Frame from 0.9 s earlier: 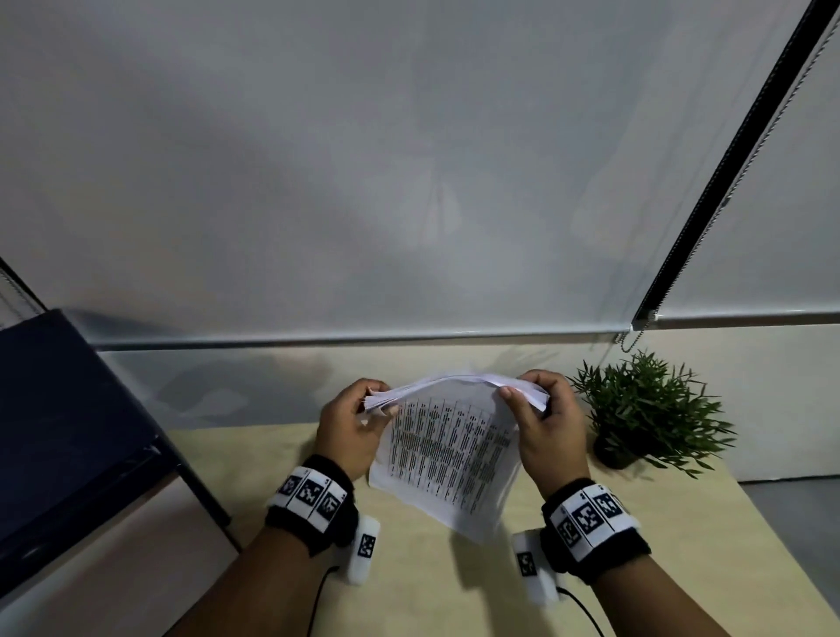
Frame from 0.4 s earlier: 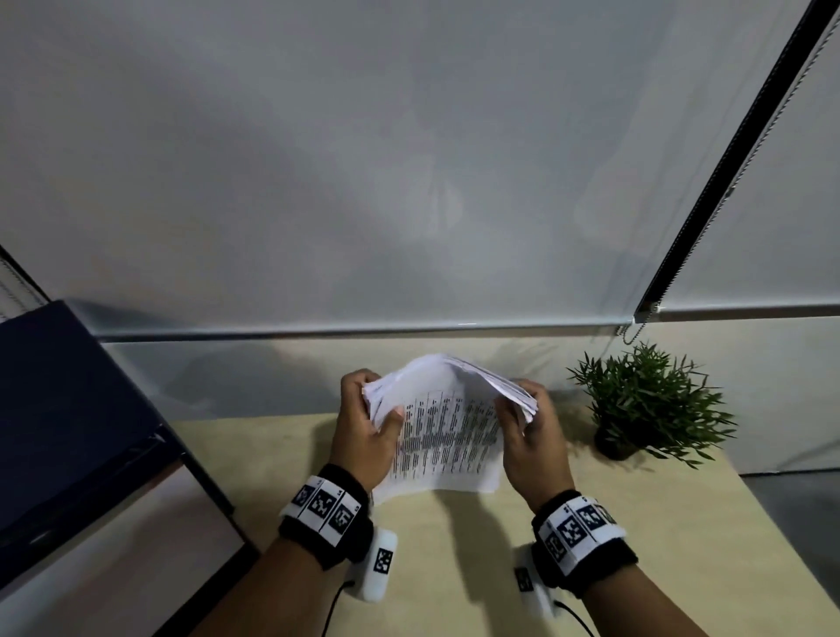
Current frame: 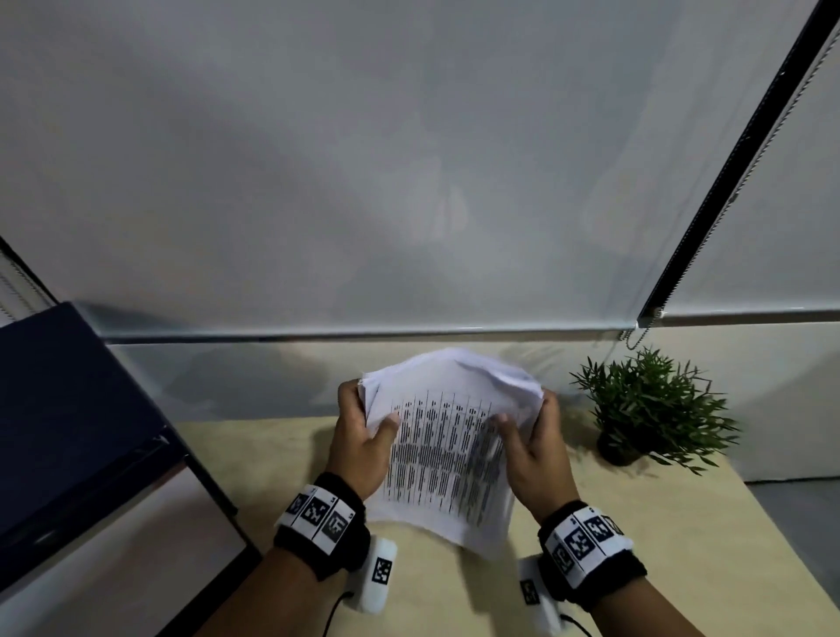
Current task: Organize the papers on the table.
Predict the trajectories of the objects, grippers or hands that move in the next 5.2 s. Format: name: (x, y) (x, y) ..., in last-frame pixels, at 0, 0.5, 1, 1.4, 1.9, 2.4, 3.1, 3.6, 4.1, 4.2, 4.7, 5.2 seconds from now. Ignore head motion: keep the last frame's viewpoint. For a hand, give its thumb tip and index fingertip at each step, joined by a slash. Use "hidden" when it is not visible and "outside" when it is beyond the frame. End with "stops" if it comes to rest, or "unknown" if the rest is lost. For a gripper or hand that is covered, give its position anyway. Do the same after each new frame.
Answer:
stack of printed white papers: (446, 449) (447, 428) (446, 440) (446, 434) (443, 428) (444, 440) (464, 454) (447, 459) (457, 456) (460, 458) (441, 440) (442, 440)
left hand: (392, 414)/(379, 388) (384, 400)/(374, 379) (383, 413)/(376, 392) (383, 434)/(375, 411) (380, 417)/(373, 400) (384, 435)/(374, 399) (381, 423)/(341, 383) (368, 463)/(364, 437) (370, 452)/(376, 436) (389, 438)/(402, 417) (390, 380)/(380, 356) (401, 425)/(384, 399)
right hand: (501, 412)/(517, 386) (516, 419)/(521, 391) (509, 426)/(512, 401) (500, 437)/(511, 408) (503, 429)/(507, 399) (500, 440)/(505, 408) (526, 410)/(514, 388) (531, 470)/(534, 445) (528, 442)/(560, 394) (486, 431)/(500, 371) (500, 404)/(490, 392) (493, 431)/(507, 398)

